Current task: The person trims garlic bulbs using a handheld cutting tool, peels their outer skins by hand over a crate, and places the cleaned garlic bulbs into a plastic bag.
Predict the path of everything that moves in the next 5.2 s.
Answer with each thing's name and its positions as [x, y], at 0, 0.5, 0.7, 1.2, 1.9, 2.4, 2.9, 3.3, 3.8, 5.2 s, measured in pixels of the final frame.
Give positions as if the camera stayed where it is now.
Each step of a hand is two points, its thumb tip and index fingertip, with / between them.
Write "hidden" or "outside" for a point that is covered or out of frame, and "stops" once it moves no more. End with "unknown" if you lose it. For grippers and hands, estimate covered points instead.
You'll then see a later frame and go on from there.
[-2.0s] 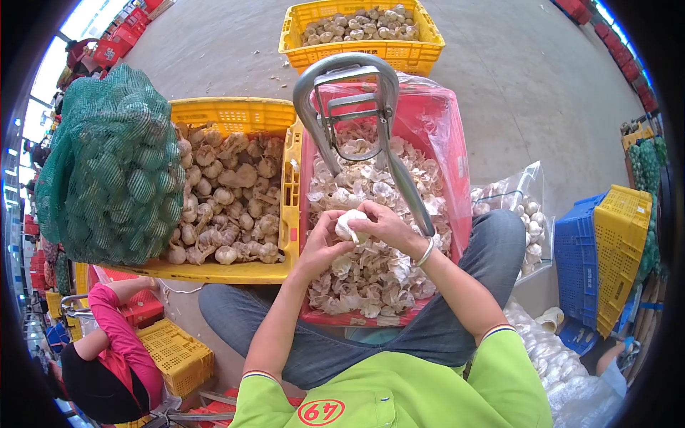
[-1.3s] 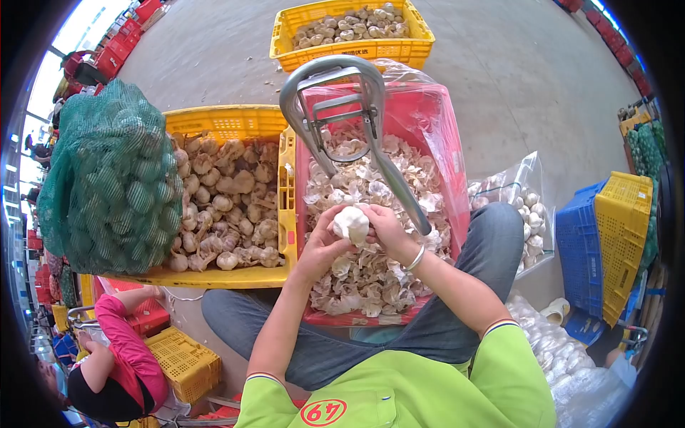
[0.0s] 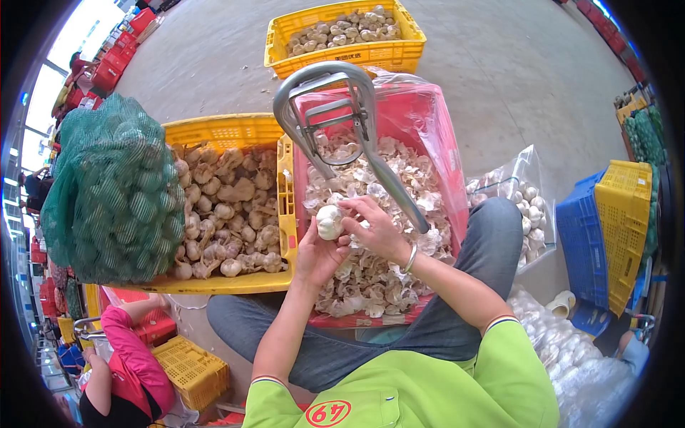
white garlic bulb: [330, 221] [433, 223] [572, 171] hidden hidden hidden hidden hidden hidden hidden
small clear plastic bag of garlic: [516, 204] [516, 204] [516, 204] [504, 216] [505, 212] [523, 207] [520, 211] [538, 206] [543, 202] [543, 202]
metal lever garlic cutter: [334, 117] [334, 117] [334, 117] [334, 117] [334, 117] [334, 117] [334, 117] [334, 117] [334, 117] [323, 128]
left hand: [312, 217]/[336, 209] [338, 229]/[370, 229] [388, 264]/[399, 261] [546, 223]/[547, 205] [522, 208]/[513, 209] [543, 192]/[534, 196] [524, 217]/[529, 205] [424, 289]/[439, 281] [231, 255]/[233, 245] [328, 226]/[357, 207]
right hand: [346, 222]/[342, 204] [411, 241]/[437, 196] [561, 165]/[577, 158] [541, 191]/[536, 191] [572, 204]/[566, 211] [595, 206]/[588, 210] [559, 218]/[556, 212] [537, 266]/[532, 254] [366, 315]/[358, 298] [383, 238]/[382, 201]

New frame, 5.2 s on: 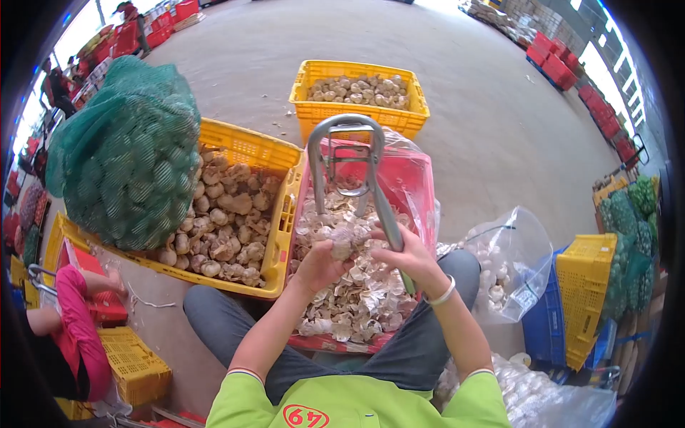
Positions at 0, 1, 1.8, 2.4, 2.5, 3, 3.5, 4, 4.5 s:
garlic bulb: [341, 245] [325, 234] [336, 214] [336, 214] [339, 217] [335, 241] [340, 256] [343, 254] [345, 219]
left hand: [329, 240]/[353, 232] [321, 245]/[322, 216] [334, 225]/[338, 201] [331, 226]/[338, 199] [333, 227]/[340, 199] [343, 257]/[334, 222] [342, 271]/[337, 238] [349, 274]/[344, 236] [357, 233]/[339, 203]
right hand: [376, 252]/[377, 228] [382, 246]/[384, 242] [382, 245]/[384, 242] [375, 234]/[380, 231] [369, 230]/[375, 222] [359, 247]/[359, 235] [346, 237]/[338, 244] [339, 249]/[333, 247] [381, 253]/[394, 242]

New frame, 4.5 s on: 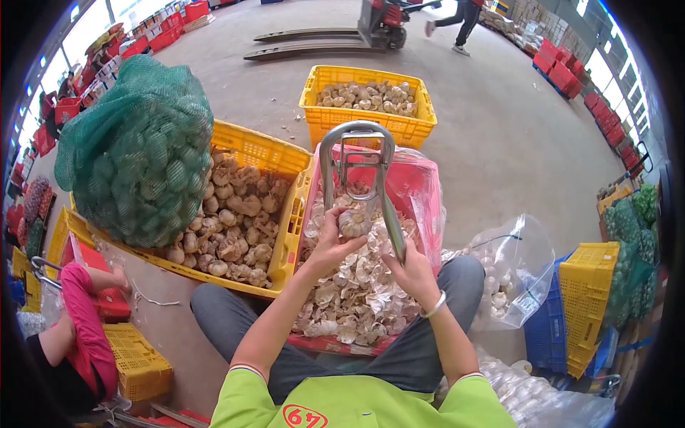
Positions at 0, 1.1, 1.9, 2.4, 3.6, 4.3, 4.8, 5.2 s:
garlic bulb: [354, 223] [361, 213] [363, 213] [359, 213] [358, 211] [337, 233] [342, 244] [338, 241]
left hand: [365, 236]/[349, 207] [373, 221]/[358, 203] [375, 219]/[361, 207] [370, 225]/[354, 202] [368, 220]/[356, 203] [339, 233]/[337, 221] [329, 235]/[339, 238] [322, 229]/[338, 227]
right hand: [388, 256]/[400, 246] [403, 263]/[410, 261] [398, 267]/[405, 256] [394, 258]/[398, 249] [403, 259]/[400, 262] [338, 247]/[342, 220] [353, 229]/[346, 236] [357, 232]/[355, 231]

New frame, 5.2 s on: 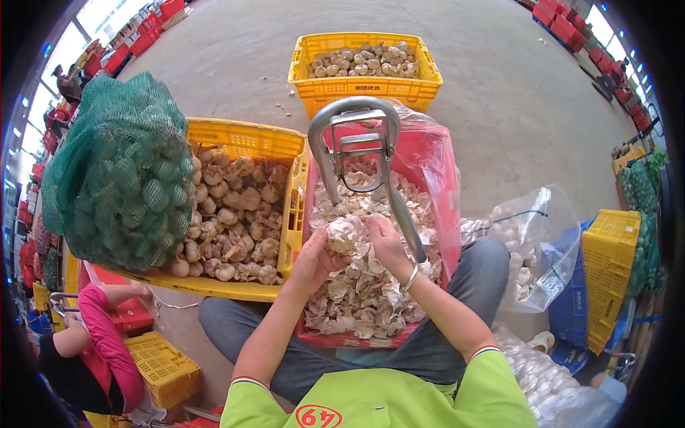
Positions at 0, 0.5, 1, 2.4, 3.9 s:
garlic bulb: [344, 236] [351, 238] [358, 238] [365, 240] hidden
left hand: [323, 228]/[341, 223] [331, 233]/[347, 227] [338, 240]/[339, 239] [357, 245]/[355, 239] [316, 241]/[314, 232]
right hand: [365, 223]/[362, 221] [364, 225]/[362, 229] [366, 225]/[349, 226] [372, 228]/[359, 244] [533, 253]/[534, 248]

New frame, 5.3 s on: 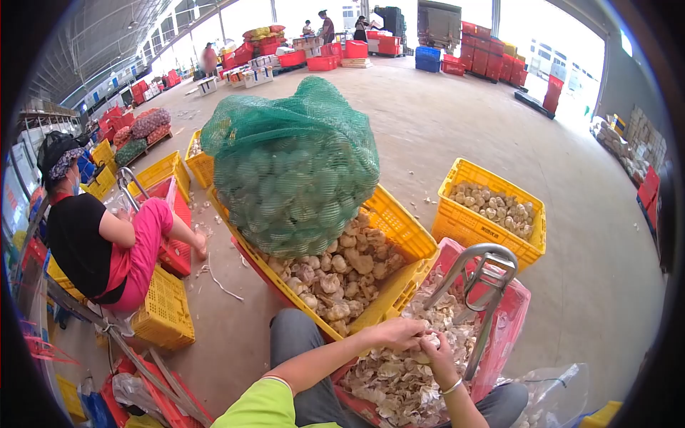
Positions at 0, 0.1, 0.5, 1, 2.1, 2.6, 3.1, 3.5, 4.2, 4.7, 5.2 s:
long-stemmed garlic bulb: [430, 342] [429, 341] [433, 340] [430, 351] [428, 351] [429, 351] [440, 346] [435, 343] [431, 342] [443, 337] [441, 339]
left hand: [418, 345]/[417, 335] [418, 344]/[414, 335] [412, 341]/[408, 337] [430, 340]/[433, 336] [429, 341]/[423, 334] [428, 339]/[425, 333] [426, 346]/[420, 348] [435, 345]/[432, 327] [429, 332]/[429, 331] [436, 338]/[433, 342] [433, 355]/[429, 332]
right hand: [424, 341]/[427, 333] [423, 340]/[427, 332] [427, 339]/[435, 331] [446, 338]/[435, 334] [440, 335]/[430, 333] [442, 336]/[430, 335] [456, 333]/[442, 332] [452, 334]/[438, 328] [446, 335]/[441, 330] [453, 334]/[452, 327] [460, 331]/[449, 325]

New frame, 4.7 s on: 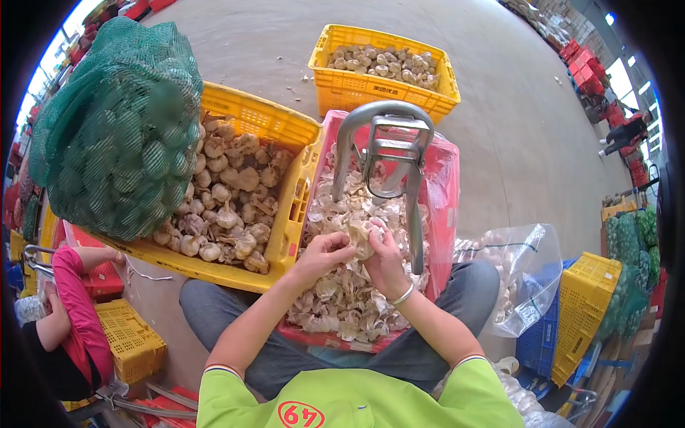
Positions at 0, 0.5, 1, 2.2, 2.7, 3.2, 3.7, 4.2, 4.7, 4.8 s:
long-stemmed garlic bulb: [364, 240] [363, 241] [358, 247] [363, 261] [384, 239] [379, 240] [357, 300] [507, 14] hidden hidden
left hand: [354, 248]/[353, 251] [361, 265]/[346, 236] [364, 267]/[361, 224] [366, 251]/[376, 237] [387, 223]/[399, 213] [382, 223]/[386, 218] [359, 286]/[358, 263] [277, 245]/[274, 224] [226, 199]/[219, 182] [230, 198]/[218, 181]
right hand: [375, 231]/[372, 221] [382, 226]/[367, 220] [364, 241]/[362, 230] [418, 287]/[430, 276] [429, 302]/[436, 289] [421, 294]/[432, 274] [360, 325]/[364, 283] [499, 43]/[534, 22] [451, 179]/[447, 173] [452, 179]/[448, 175]

